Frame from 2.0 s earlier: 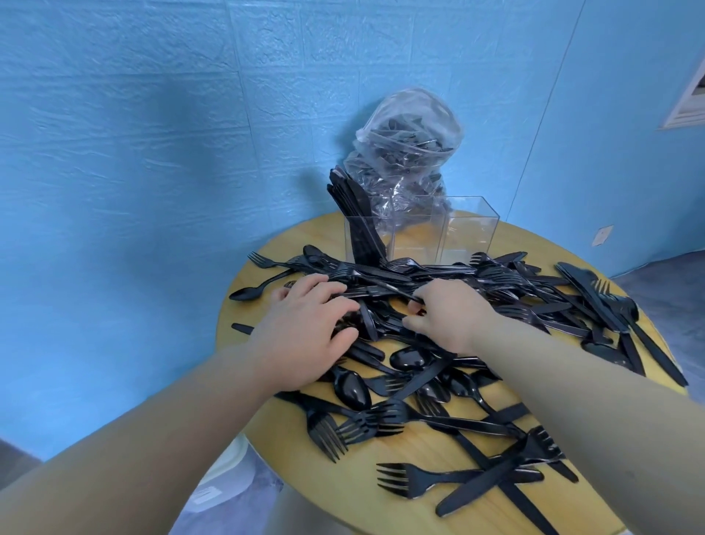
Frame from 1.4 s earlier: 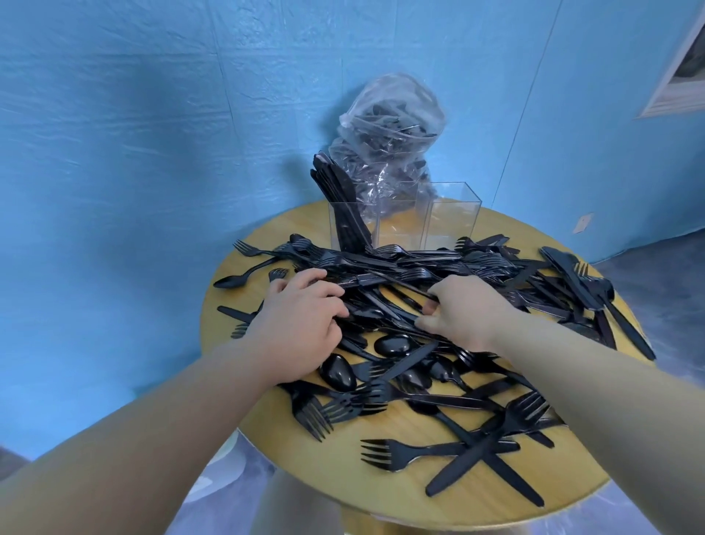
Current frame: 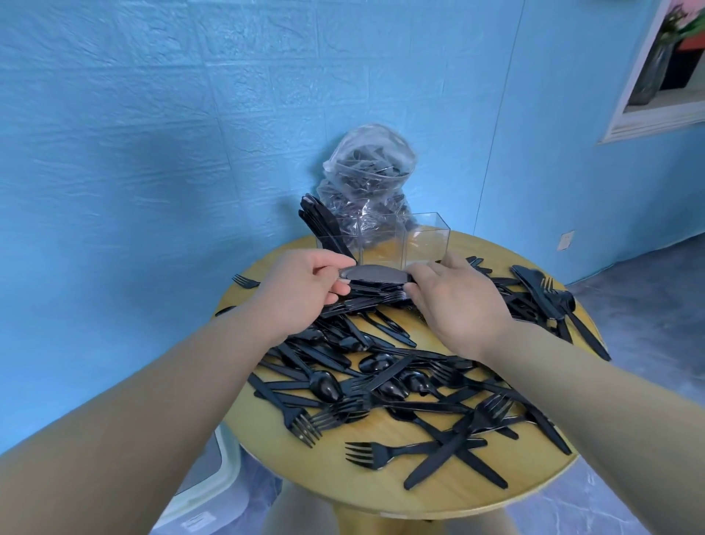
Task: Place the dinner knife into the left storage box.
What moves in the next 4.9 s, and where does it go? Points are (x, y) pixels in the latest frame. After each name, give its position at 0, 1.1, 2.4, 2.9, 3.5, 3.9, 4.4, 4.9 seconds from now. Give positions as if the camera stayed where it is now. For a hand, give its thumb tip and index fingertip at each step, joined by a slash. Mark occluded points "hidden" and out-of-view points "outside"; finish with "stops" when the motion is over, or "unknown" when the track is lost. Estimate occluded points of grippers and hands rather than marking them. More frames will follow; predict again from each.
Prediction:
black plastic knife: (377, 275) (320, 179) hidden hidden hidden hidden hidden hidden
black plastic knife: (381, 275) (322, 181) hidden hidden hidden hidden hidden hidden
left hand: (328, 265)/(354, 259) (283, 149)/(301, 147) (306, 314)/(313, 298) (326, 331)/(335, 323) (326, 336)/(337, 330) (320, 334)/(331, 329) (289, 321)/(299, 310) (267, 316)/(283, 304)
right hand: (406, 278)/(408, 275) (373, 241)/(359, 227) (361, 294)/(358, 285) (378, 280)/(380, 264) (374, 301)/(380, 296) (374, 292)/(384, 292) (330, 338)/(347, 335) (343, 314)/(360, 319)

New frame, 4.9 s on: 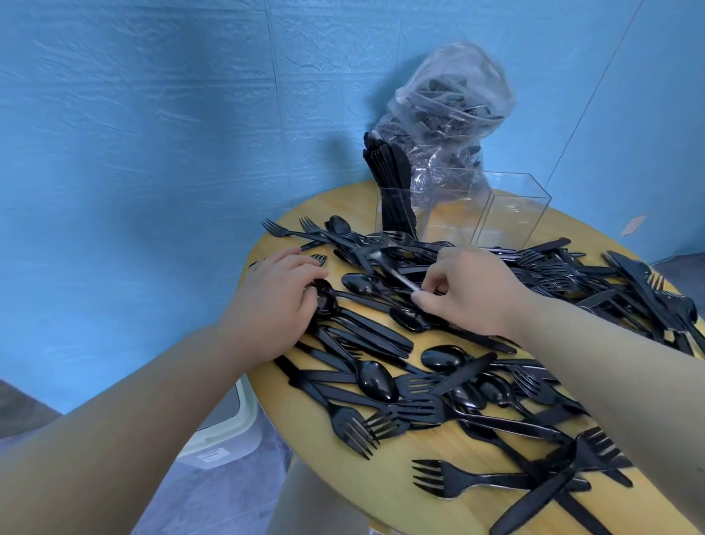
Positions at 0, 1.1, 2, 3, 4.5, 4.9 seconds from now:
black plastic knife: (642, 288) (642, 288) (642, 288) (642, 288) (602, 269) (597, 258)
left hand: (313, 279)/(331, 266) (355, 261)/(357, 253) (459, 263)/(478, 253) (534, 290)/(510, 298) (586, 276)/(579, 256) (575, 243)/(588, 195)
right hand: (405, 289)/(425, 298) (440, 250)/(438, 241) (586, 261)/(562, 257) (629, 342)/(646, 347) (633, 292)/(633, 298) (658, 288)/(661, 289)

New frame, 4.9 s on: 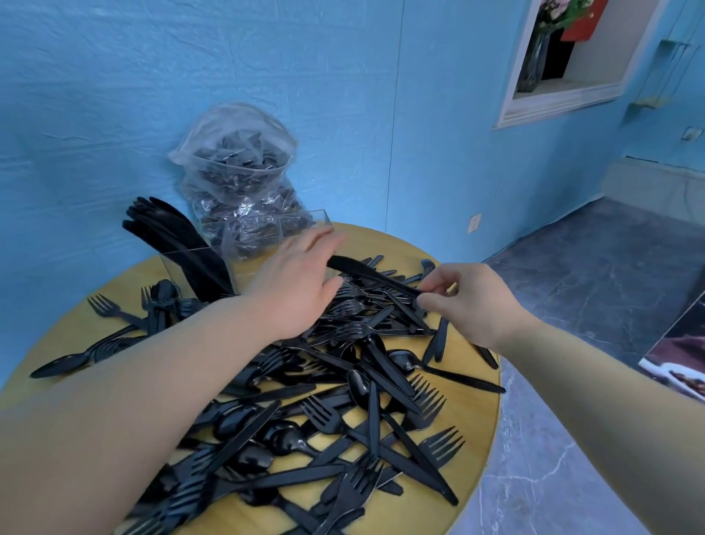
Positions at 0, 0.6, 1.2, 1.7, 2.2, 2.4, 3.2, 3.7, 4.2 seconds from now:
black plastic knife: (374, 277) (273, 269) (274, 265) (272, 266) (279, 286) (272, 282) (142, 191) (182, 240) hidden
black plastic knife: hidden hidden hidden hidden hidden (286, 283) (141, 193) (181, 242) hidden
left hand: (342, 270)/(345, 226) (222, 271)/(236, 266) (231, 267)/(240, 267) (217, 270)/(230, 272) (236, 288)/(247, 290) (240, 287)/(248, 271) (34, 153)/(88, 138) (133, 210)/(168, 195) (182, 245)/(183, 211)
right hand: (417, 293)/(419, 294) (387, 263)/(364, 259) (361, 257)/(351, 262) (332, 282)/(329, 284) (310, 294)/(314, 270) (320, 289)/(317, 287) (230, 242)/(223, 217) (237, 261)/(225, 239) (244, 260)/(224, 235)

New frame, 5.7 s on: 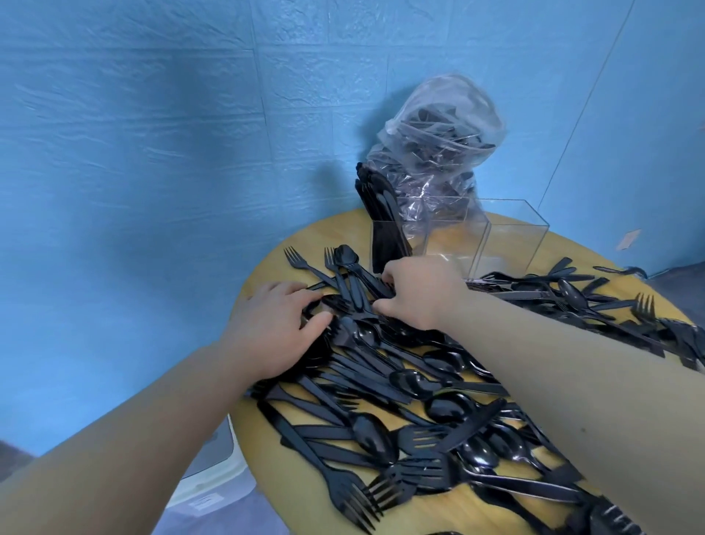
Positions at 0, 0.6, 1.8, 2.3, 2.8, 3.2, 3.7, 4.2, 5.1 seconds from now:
left hand: (331, 307)/(323, 288) (338, 304)/(332, 284) (617, 268)/(619, 255) (589, 266)/(587, 272) (603, 256)/(622, 266) (584, 322)/(557, 296) (583, 314)/(574, 296) (521, 279)/(522, 264) (572, 331)/(553, 311)
right hand: (372, 294)/(387, 280) (413, 270)/(412, 263) outside/(686, 237) (657, 274)/(638, 251) (647, 259)/(627, 253) (642, 294)/(617, 268) (673, 335)/(652, 312) (644, 330)/(621, 311) (645, 336)/(618, 318)

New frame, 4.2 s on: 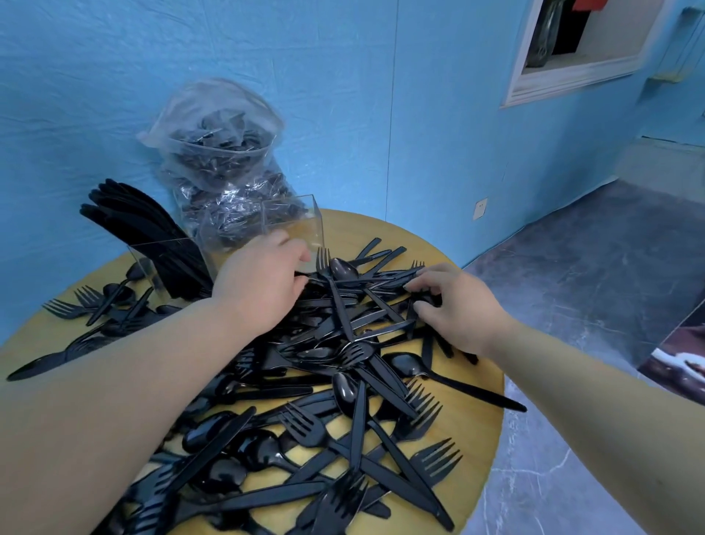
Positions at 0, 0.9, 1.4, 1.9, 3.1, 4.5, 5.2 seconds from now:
black plastic knife: hidden hidden (349, 283) (317, 283) (250, 271) (180, 278) (232, 281)
black plastic knife: hidden hidden hidden hidden (296, 298) (227, 276) (245, 283)
left hand: (304, 274)/(306, 259) (347, 315)/(342, 297) (313, 281)/(312, 298) (273, 265)/(283, 263) (198, 276)/(215, 267) (159, 282)/(187, 262) (185, 264)/(214, 257)
right hand: (418, 297)/(403, 283) (415, 302)/(400, 290) (401, 298)/(391, 285) (380, 290)/(375, 283) (316, 285)/(305, 268) (236, 285)/(208, 263) (290, 274)/(274, 278)

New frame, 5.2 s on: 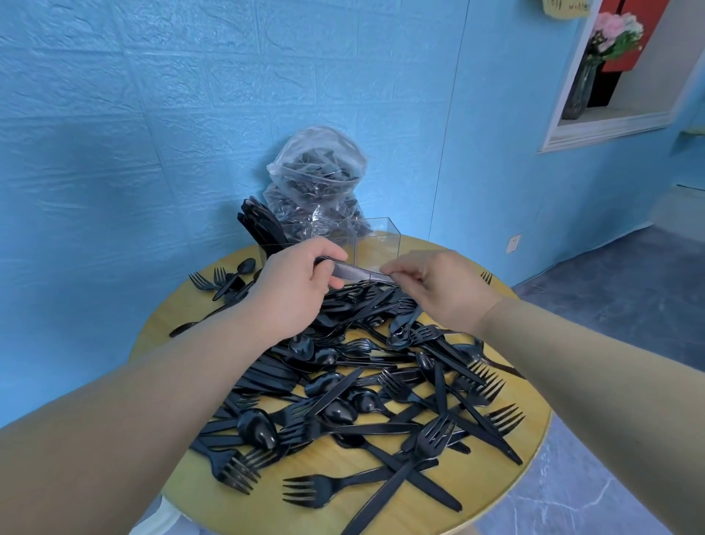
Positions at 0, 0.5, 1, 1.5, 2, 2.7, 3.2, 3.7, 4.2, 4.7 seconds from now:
black plastic knife: (355, 271) (314, 237) (264, 208) (274, 232) hidden hidden hidden hidden hidden hidden
black plastic knife: (363, 274) (318, 238) (267, 210) (276, 234) hidden hidden hidden hidden hidden hidden
black plastic knife: hidden hidden hidden hidden hidden hidden hidden (399, 287) (396, 279) (420, 312)
left hand: (329, 256)/(348, 253) (271, 222)/(282, 216) (221, 172)/(239, 170) (264, 223)/(275, 224) (277, 249)/(285, 232) (398, 322)/(399, 310) (397, 317)/(392, 310) (360, 287)/(363, 280) (348, 322)/(355, 325) (365, 324)/(382, 325)
right hand: (396, 270)/(379, 273) (344, 247)/(336, 240) (315, 248)/(303, 231) (316, 254)/(300, 237) (335, 251)/(315, 238) (453, 303)/(434, 300) (435, 307)/(423, 299) (431, 291)/(418, 290) (425, 287)/(405, 277) (432, 333)/(444, 329)

